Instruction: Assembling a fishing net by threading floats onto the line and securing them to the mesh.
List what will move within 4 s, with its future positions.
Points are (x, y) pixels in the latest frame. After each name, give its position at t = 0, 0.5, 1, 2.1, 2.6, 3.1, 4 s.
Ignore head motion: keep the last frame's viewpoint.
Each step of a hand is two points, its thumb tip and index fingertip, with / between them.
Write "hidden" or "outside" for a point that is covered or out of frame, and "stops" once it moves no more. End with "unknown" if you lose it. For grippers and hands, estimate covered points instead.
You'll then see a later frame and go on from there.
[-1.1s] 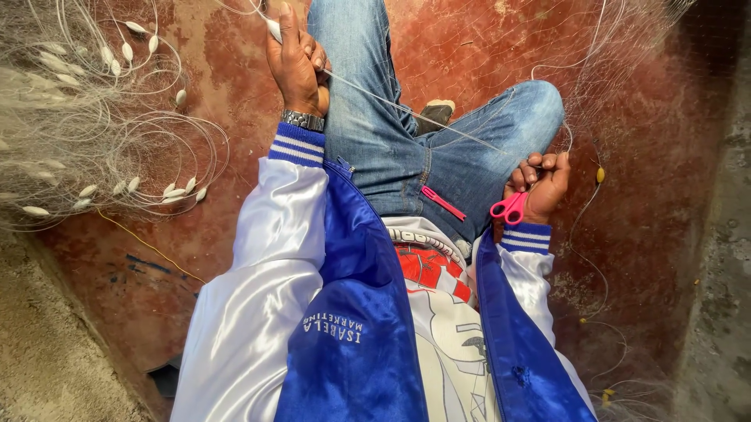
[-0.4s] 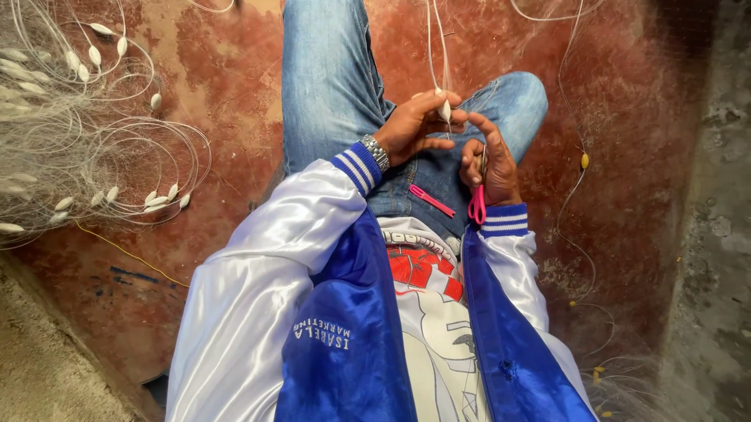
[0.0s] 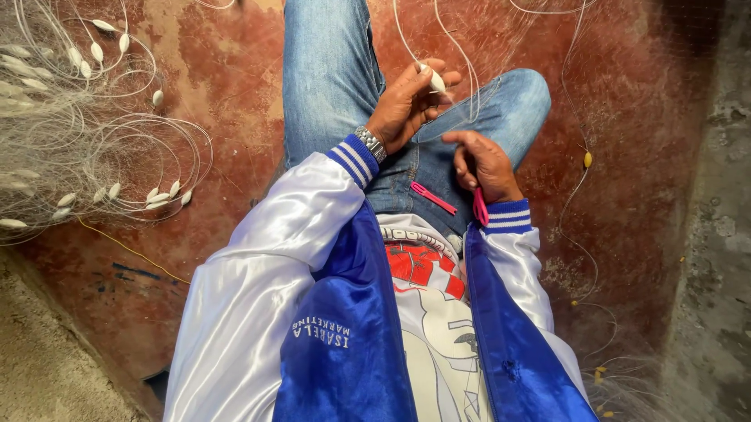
pink-handled scissors: (480, 204) (484, 205) (485, 202) (491, 204) (528, 246) (509, 234) (515, 235)
white oval float: (435, 80) (423, 90) (415, 84) (398, 80) (414, 96) (473, 112) (554, 192)
white line with net mesh: (469, 88) (467, 124) (462, 118) (465, 116) (499, 157) (420, 80) (478, 143)
left hand: (430, 70)/(444, 68) (426, 75)/(428, 79) (421, 61)/(421, 78) (399, 58)/(400, 61) (415, 75)/(413, 75) (454, 103)/(454, 101) (401, 59)/(400, 61)
right hand: (468, 135)/(446, 138) (522, 141)/(510, 137) (525, 138)/(508, 143) (554, 156)/(539, 150) (597, 218)/(588, 208) (558, 178)/(529, 168) (570, 190)/(554, 184)

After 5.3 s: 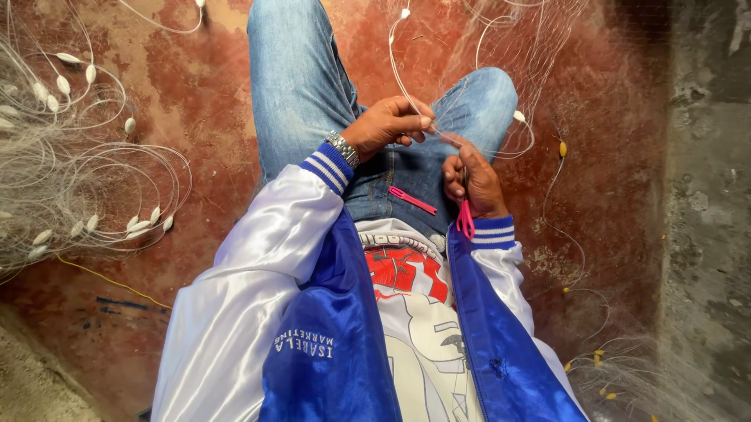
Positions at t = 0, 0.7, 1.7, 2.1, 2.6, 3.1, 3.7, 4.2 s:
pink-handled scissors: (465, 215) (465, 212) (465, 212) (465, 212) (465, 212) (468, 213) (488, 217) (513, 230)
white oval float: (519, 116) (520, 112) (522, 108) (522, 108) (521, 107) (521, 108) (531, 141) (565, 186)
white line with net mesh: (441, 134) (425, 135) (431, 137) (427, 134) (427, 133) (430, 137) (438, 139) (470, 138)
left hand: (430, 121)/(431, 114) (381, 75)/(385, 79) (404, 87)/(406, 90) (390, 81)/(394, 80) (396, 82)/(399, 85) (385, 78)/(390, 77) stops
right hand: (469, 148)/(447, 136) (485, 141)/(472, 155) (477, 147)/(460, 133) (482, 144)/(472, 151) (478, 146)/(462, 145) (497, 149)/(484, 153) (532, 164)/(519, 160) (566, 191)/(556, 188)

